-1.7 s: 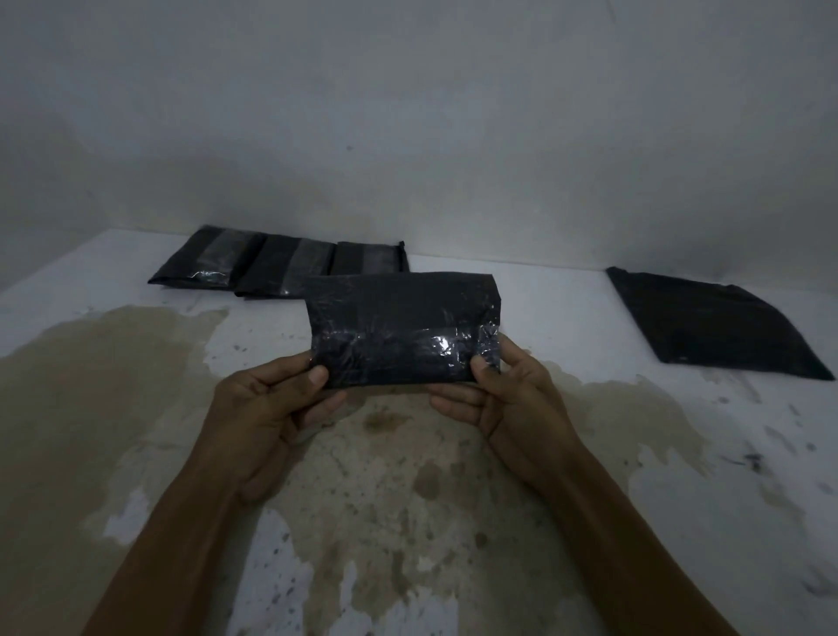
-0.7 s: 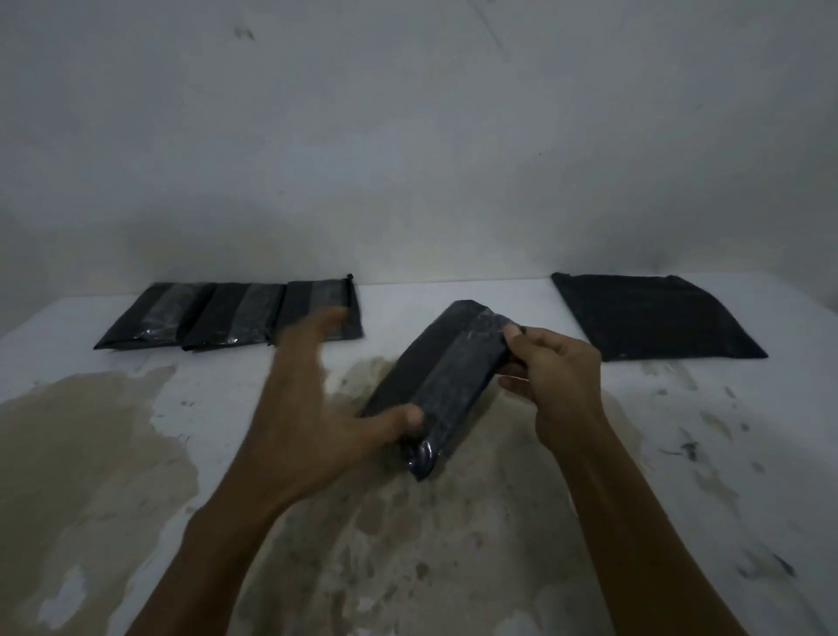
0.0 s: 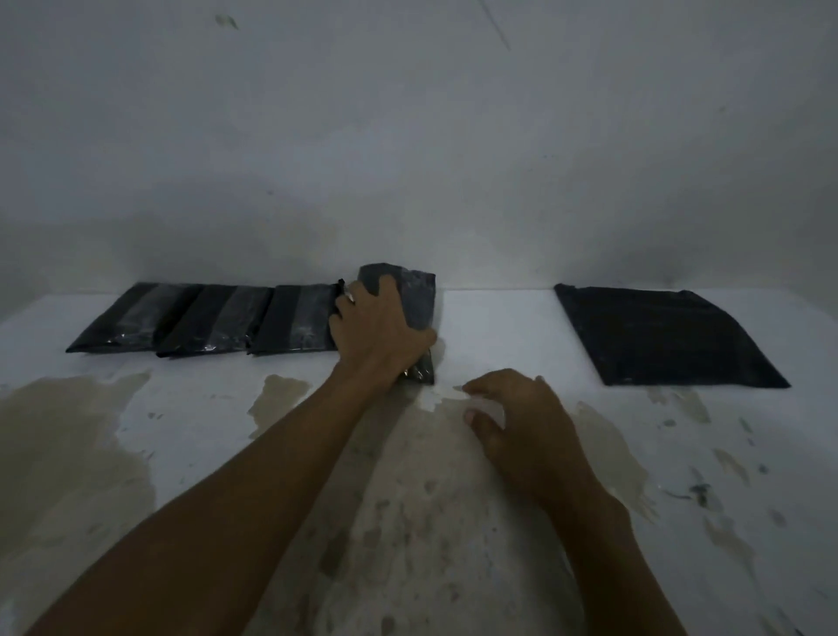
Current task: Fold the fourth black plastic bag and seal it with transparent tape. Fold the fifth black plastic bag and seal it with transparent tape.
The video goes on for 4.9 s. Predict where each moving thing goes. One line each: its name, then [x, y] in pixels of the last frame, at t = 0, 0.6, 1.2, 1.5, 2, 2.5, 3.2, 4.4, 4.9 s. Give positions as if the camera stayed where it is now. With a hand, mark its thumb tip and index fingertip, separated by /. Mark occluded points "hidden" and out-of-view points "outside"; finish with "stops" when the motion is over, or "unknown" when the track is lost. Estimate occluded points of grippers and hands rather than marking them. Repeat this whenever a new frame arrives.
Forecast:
taped black plastic packet: [397, 321] [377, 317] [374, 325] stops
large black plastic bag: [668, 337] [668, 337] [668, 337] [647, 338] [654, 327] [489, 426] [355, 502] [321, 593] outside
left hand: [433, 334]/[385, 289] [432, 340]/[415, 332] [444, 443]/[448, 409] [443, 445]/[446, 415] [444, 443]/[450, 408] [344, 404]/[368, 442] [263, 476]/[285, 448] [234, 544]/[247, 526] [196, 589]/[220, 558]
right hand: [469, 403]/[463, 380] [459, 411]/[458, 398] [691, 321]/[747, 330] [646, 340]/[722, 333] [646, 330]/[699, 319] [509, 452]/[546, 378] [477, 461]/[455, 455] [472, 517]/[441, 461] unknown

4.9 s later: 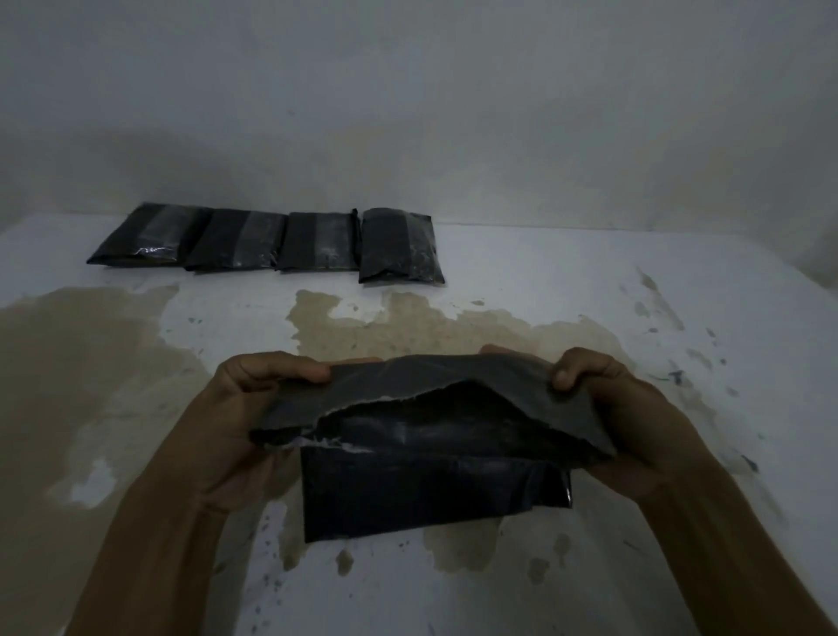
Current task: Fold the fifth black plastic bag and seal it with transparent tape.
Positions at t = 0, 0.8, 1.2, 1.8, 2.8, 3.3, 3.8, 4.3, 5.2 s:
large black plastic bag: [433, 442] [429, 448] [435, 435] [424, 442] [392, 470] [398, 463] [398, 463] [398, 463] [380, 468]
left hand: [332, 394]/[334, 385] [326, 441]/[323, 409] [318, 400]/[335, 390] [337, 425]/[326, 390] [308, 454]/[324, 444] [348, 477]/[362, 456] [386, 549]/[362, 469] [378, 529]/[372, 453] [369, 549]/[337, 432]

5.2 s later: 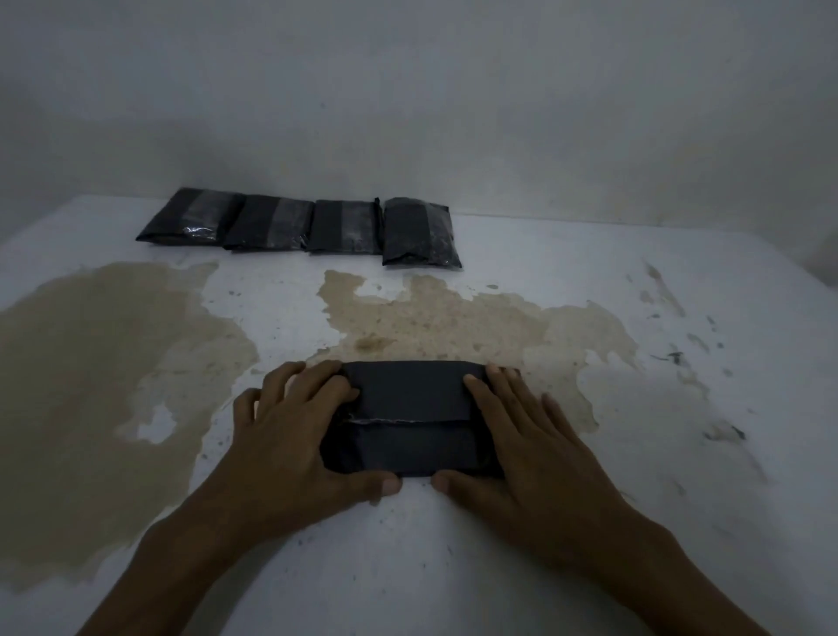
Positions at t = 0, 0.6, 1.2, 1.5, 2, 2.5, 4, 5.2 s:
large black plastic bag: [406, 418] [414, 418] [415, 417] [419, 418] [425, 421] [420, 414] stops
strip of transparent tape: hidden hidden hidden hidden hidden hidden [701, 337] [441, 329]
left hand: [398, 481]/[365, 391] [394, 477]/[359, 390] [357, 433]/[363, 388] [350, 375]/[360, 386] [386, 346]/[363, 390] [606, 324]/[577, 346] [673, 283]/[678, 290] [319, 302]/[331, 310]
right hand: [441, 468]/[472, 364] [449, 471]/[486, 363] [472, 467]/[490, 364] [500, 433]/[492, 357] [509, 433]/[495, 406] [636, 385]/[612, 359] [734, 356]/[707, 342] [525, 329]/[525, 336]

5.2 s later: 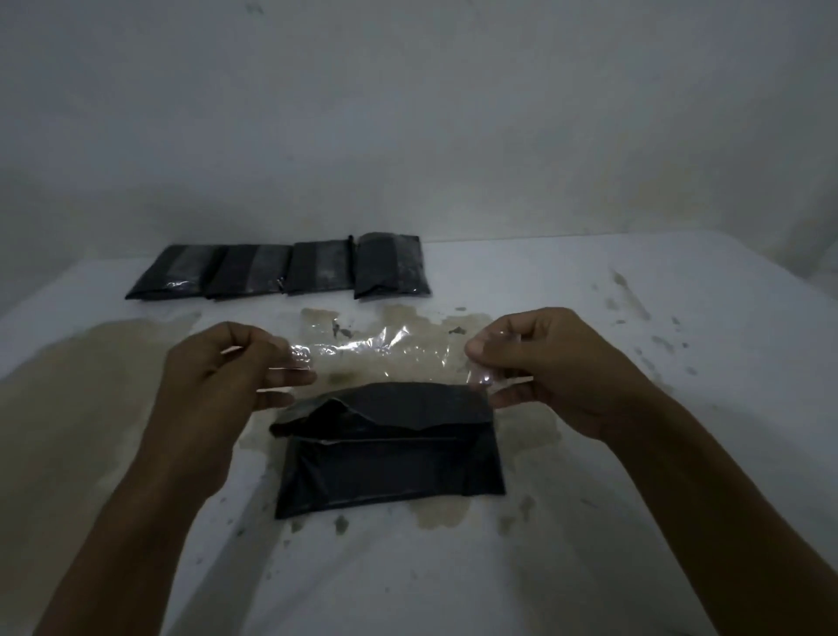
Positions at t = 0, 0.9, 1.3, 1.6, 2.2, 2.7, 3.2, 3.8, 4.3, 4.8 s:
large black plastic bag: [389, 446] [394, 449] [395, 450] [393, 451] [389, 459] [389, 464] stops
strip of transparent tape: [389, 357] [381, 402] [376, 393] [360, 396] [379, 430] [381, 454] [373, 458] [371, 466] [372, 472] [374, 474]
left hand: [276, 342]/[286, 348] [291, 400]/[294, 412] [291, 416]/[293, 428] [273, 420]/[279, 436] [283, 448]/[284, 399] unknown
right hand: [466, 349]/[468, 356] [461, 393]/[456, 366] [458, 349]/[447, 319] [438, 365]/[427, 337] [471, 391]/[450, 357] [462, 410]/[445, 361] [449, 418]/[438, 364] [446, 429]/[437, 369] [443, 435]/[429, 372] [446, 437]/[429, 375]

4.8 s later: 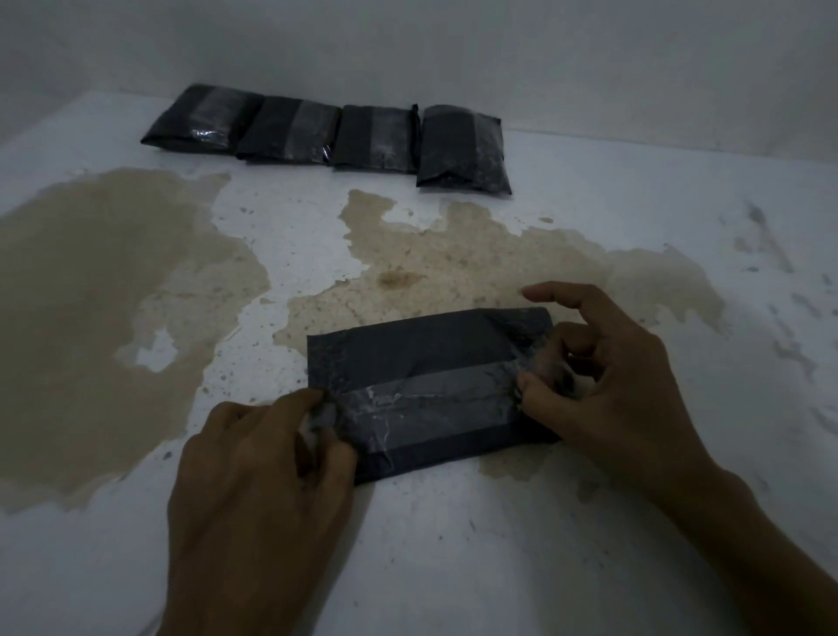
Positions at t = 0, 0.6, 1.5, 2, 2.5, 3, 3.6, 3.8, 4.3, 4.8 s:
strip of transparent tape: [433, 403] [441, 400] [486, 396] [460, 392] [453, 393] [438, 396] [436, 404] [434, 406] [441, 408] [442, 407]
left hand: [338, 437]/[323, 406] [331, 435]/[379, 362] [459, 407]/[467, 384] [490, 416]/[510, 417] [495, 422]/[522, 420] [497, 429]/[521, 413] [408, 513]/[360, 417] [374, 522]/[335, 432] [396, 404]/[370, 380] [439, 423]/[400, 359]
right hand: [524, 374]/[521, 295] [518, 381]/[511, 298] [515, 379]/[539, 288] [554, 369]/[552, 327] [552, 385]/[574, 348] [539, 393]/[511, 345] [511, 487]/[496, 368] [496, 476]/[487, 367] [493, 483]/[460, 395] [485, 507]/[445, 416]

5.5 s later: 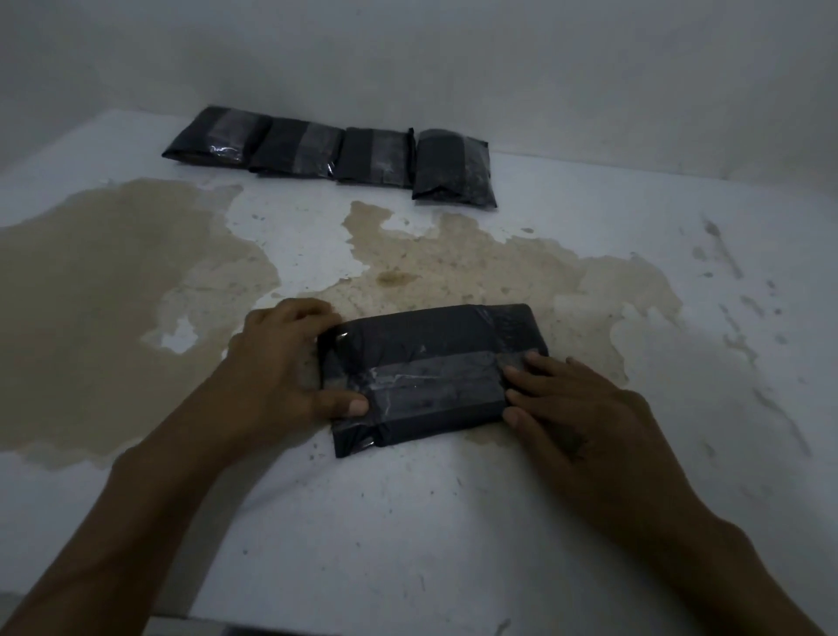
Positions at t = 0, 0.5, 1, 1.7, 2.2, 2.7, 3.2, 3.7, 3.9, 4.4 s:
large black plastic bag: [432, 374] [445, 333] [437, 230] [468, 220] [470, 200] [470, 189] [477, 190] [472, 202] [467, 193] [459, 198]
strip of transparent tape: [433, 384] [448, 351] [434, 256] [465, 235] [462, 222] [454, 209] [461, 213] [456, 228] stops
left hand: [373, 412]/[348, 314] [375, 373]/[358, 274] [390, 240]/[372, 155] [378, 236]/[380, 214] [356, 198]/[333, 199] [336, 193]/[341, 188] [340, 203]/[351, 198] [354, 207]/[357, 209] [341, 197]/[359, 208] [417, 226]/[397, 209]
right hand: [510, 411]/[502, 387] [530, 326]/[560, 275] [538, 266]/[507, 223] [543, 241]/[518, 241] [541, 244]/[512, 233] [540, 244]/[512, 222] [544, 242]/[517, 224] [548, 246]/[517, 237] [543, 238]/[513, 233] [504, 235]/[502, 227]

